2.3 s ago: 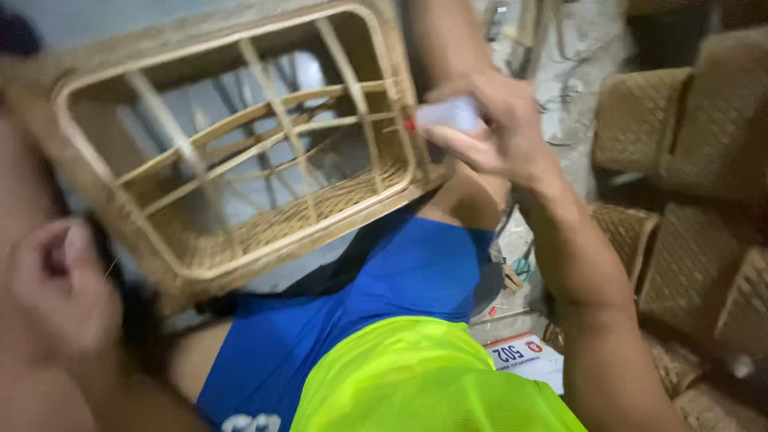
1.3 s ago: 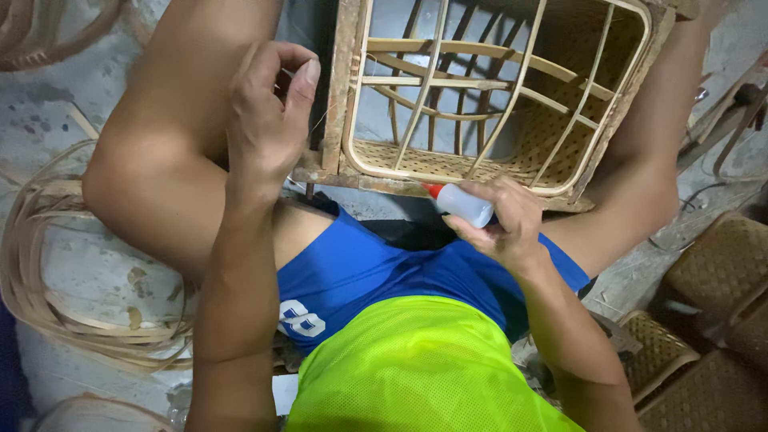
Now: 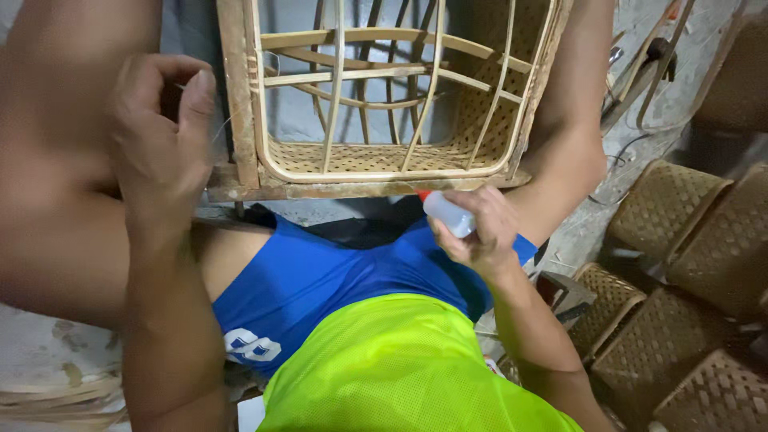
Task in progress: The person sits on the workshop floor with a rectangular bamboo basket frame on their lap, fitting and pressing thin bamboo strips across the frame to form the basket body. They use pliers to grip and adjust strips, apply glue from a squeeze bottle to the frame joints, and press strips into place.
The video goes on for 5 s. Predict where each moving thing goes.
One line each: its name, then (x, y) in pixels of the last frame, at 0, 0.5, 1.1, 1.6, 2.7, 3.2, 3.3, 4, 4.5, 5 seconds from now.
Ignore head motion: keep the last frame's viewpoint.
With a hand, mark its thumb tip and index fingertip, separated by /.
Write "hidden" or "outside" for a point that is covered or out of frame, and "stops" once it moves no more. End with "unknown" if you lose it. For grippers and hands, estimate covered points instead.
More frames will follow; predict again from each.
white glue bottle with red nozzle: (448, 214) (448, 214) (482, 216) (493, 220) (573, 182) (532, 193) (526, 191) (450, 187) (379, 172) (374, 179)
left hand: (200, 80)/(199, 82) (201, 83)/(197, 84) (197, 98)/(195, 92) (197, 100)/(196, 92) (202, 116)/(211, 111) unknown
right hand: (433, 215)/(453, 196) (432, 213)/(454, 199) (471, 211)/(491, 200) (480, 216)/(501, 205) (572, 201)/(575, 169) (537, 164)/(557, 140) (536, 163)/(558, 140) (430, 207)/(457, 165) (350, 186)/(373, 146) (353, 190)/(369, 166)

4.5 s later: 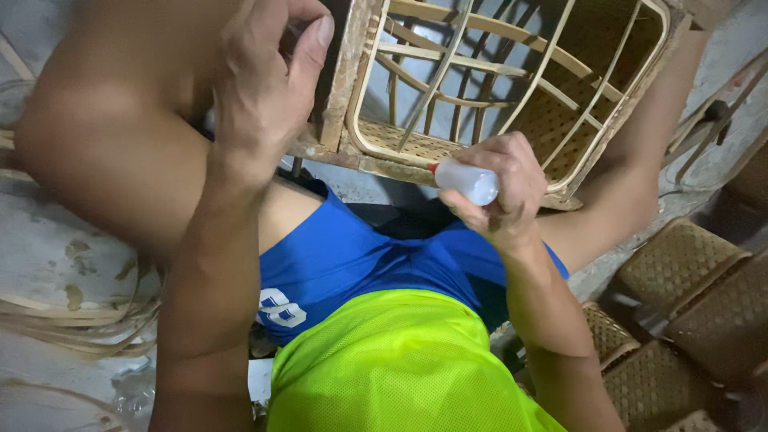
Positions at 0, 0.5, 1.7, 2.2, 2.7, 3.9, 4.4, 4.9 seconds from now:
white glue bottle with red nozzle: (466, 181) (445, 196) (727, 210) (691, 157) (682, 137) (691, 153) (700, 147) (676, 83)
left hand: (319, 26)/(317, 17) (313, 41)/(312, 28) (321, 41)/(325, 44) (297, 51)/(293, 46) (298, 53)/(296, 46) (299, 48)/(299, 42) (301, 33)/(294, 31) (340, 67)/(312, 68)
right hand: (430, 188)/(466, 154) (412, 189)/(436, 169) (673, 181)/(674, 174) (624, 133)/(662, 139) (617, 116)/(658, 122) (622, 143)/(661, 132) (630, 130)/(660, 120) (585, 90)/(626, 44)

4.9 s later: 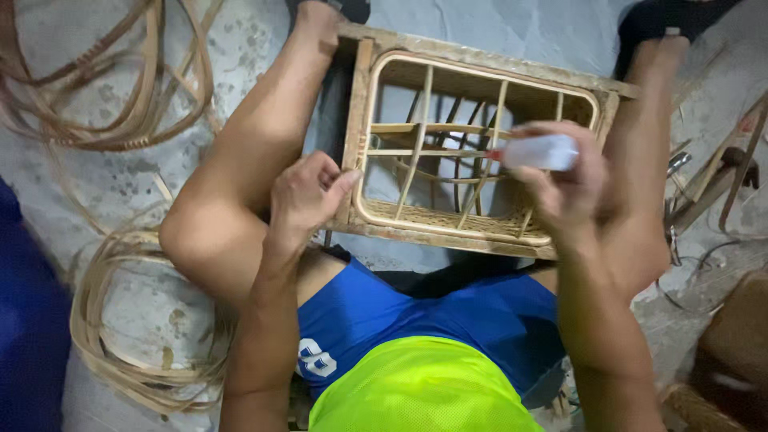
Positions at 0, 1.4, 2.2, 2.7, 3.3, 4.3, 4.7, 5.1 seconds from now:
white glue bottle with red nozzle: (536, 152) (556, 152) outside outside outside stops
left hand: (349, 171)/(331, 174) (326, 151)/(322, 144) (620, 380)/(619, 357) (564, 301)/(557, 270) (561, 297)/(554, 271) outside outside outside
right hand: (518, 163)/(541, 128) (553, 147)/(544, 127) outside outside outside outside outside outside

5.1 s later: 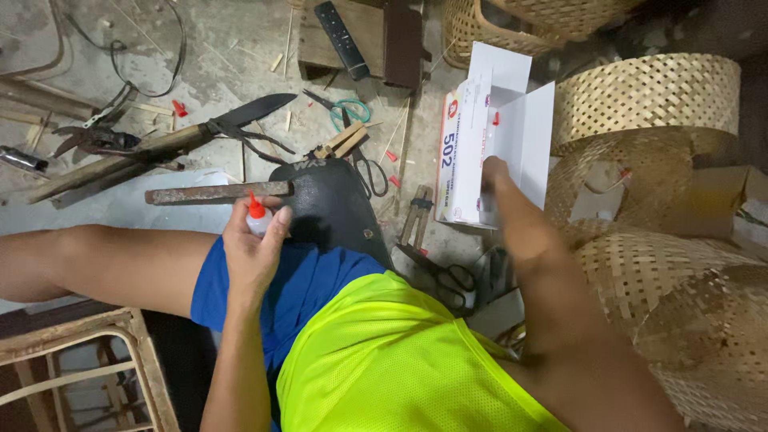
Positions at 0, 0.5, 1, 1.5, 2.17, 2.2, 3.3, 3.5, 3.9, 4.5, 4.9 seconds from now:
white glue bottle with red nozzle: (258, 220) (228, 232) (256, 290) (257, 389) (190, 362) (203, 329) (196, 209) (221, 201) (213, 185) (186, 217) (214, 227)
large black scissors: (442, 276) (442, 276) (442, 276) (442, 276) hidden hidden (199, 175) (190, 185) (190, 165) (215, 172) (215, 172)
left hand: (287, 211)/(276, 205) (263, 217)/(260, 210) (297, 283)/(289, 273) (289, 395)/(292, 391) (225, 356)/(235, 328) (241, 319)/(247, 289) (210, 204)/(191, 184) (236, 199)/(214, 182) (228, 182)/(209, 165) (209, 214)/(191, 193) (237, 227)/(218, 205)
right hand: (470, 171)/(473, 173) (454, 95)/(457, 95) (301, 266)/(301, 266) (431, 249)/(431, 243) (410, 240)/(409, 221) (399, 234)/(398, 213) (294, 198)/(286, 172) (293, 199)/(279, 168) (290, 173)/(291, 157) (363, 192)/(368, 180) (288, 276)/(272, 274)

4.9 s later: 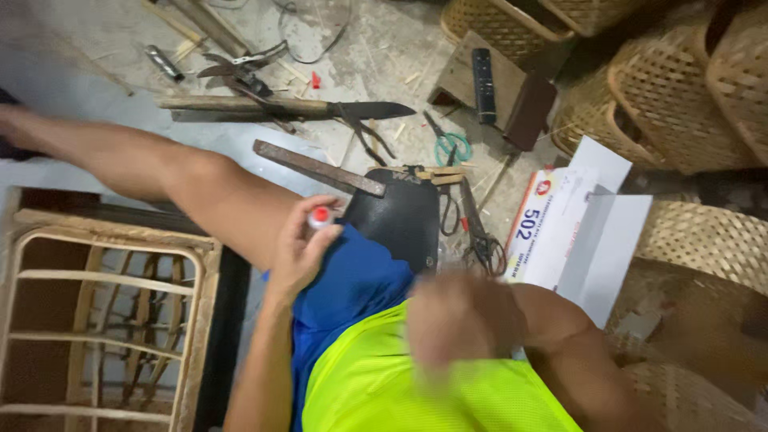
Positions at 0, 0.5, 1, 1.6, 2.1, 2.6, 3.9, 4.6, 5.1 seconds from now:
white glue bottle with red nozzle: (320, 218) (343, 205) (348, 207) (354, 212) (329, 191) (311, 194) hidden (215, 260) (175, 305)
small green-handled scissors: (446, 144) (446, 144) (446, 144) (446, 144) (433, 133) (384, 179) hidden hidden hidden
thin clear applicator tip: hidden (360, 183) (362, 186) (367, 193) (346, 154) (338, 148) hidden (202, 277) (175, 339)
left hand: (339, 227)/(333, 200) (362, 215)/(349, 189) (360, 215)/(355, 193) (369, 217)/(355, 193) (337, 191)/(337, 172) (325, 180)/(328, 158) (292, 198)/(296, 186) (140, 319)/(140, 312) outside
right hand: (465, 335)/(442, 322) (372, 174)/(372, 168) (369, 180)/(369, 176) (374, 181)/(372, 187) (430, 143)/(446, 114) (378, 190)/(377, 167) (411, 144)/(417, 127) (229, 266)/(204, 258) (182, 310)/(163, 300)

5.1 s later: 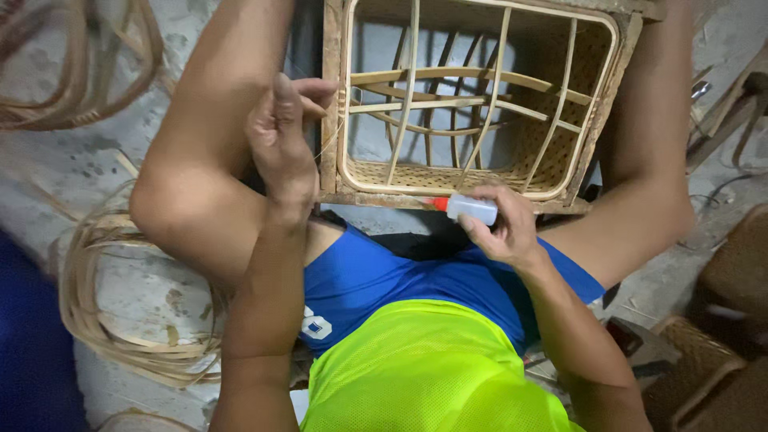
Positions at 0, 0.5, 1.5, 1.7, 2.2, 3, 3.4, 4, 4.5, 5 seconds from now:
white glue bottle with red nozzle: (469, 209) (464, 203) (537, 225) (537, 229) (546, 229) (611, 184) (605, 179) (565, 44) (578, 22) (427, 53)
thin clear applicator tip: (424, 200) (415, 196) (483, 209) (486, 212) (499, 213) (580, 144) (575, 142) (507, 18) (514, 5) (363, 71)
left hand: (285, 90)/(328, 107) (279, 90)/(321, 103) (280, 112)/(305, 139) (281, 120)/(302, 149) (281, 126)/(302, 149) (251, 122)/(279, 142) (272, 99)/(297, 126) (284, 85)/(309, 110) (276, 88)/(303, 109) (204, 71)/(244, 70)
right hand: (464, 216)/(472, 194) (455, 207)/(468, 188) (528, 226)/(537, 215) (530, 229)/(539, 219) (539, 226)/(547, 218) (608, 181)/(619, 176) (601, 174)/(618, 170) (562, 39)/(568, 33) (574, 9)/(577, 15) (415, 51)/(423, 47)

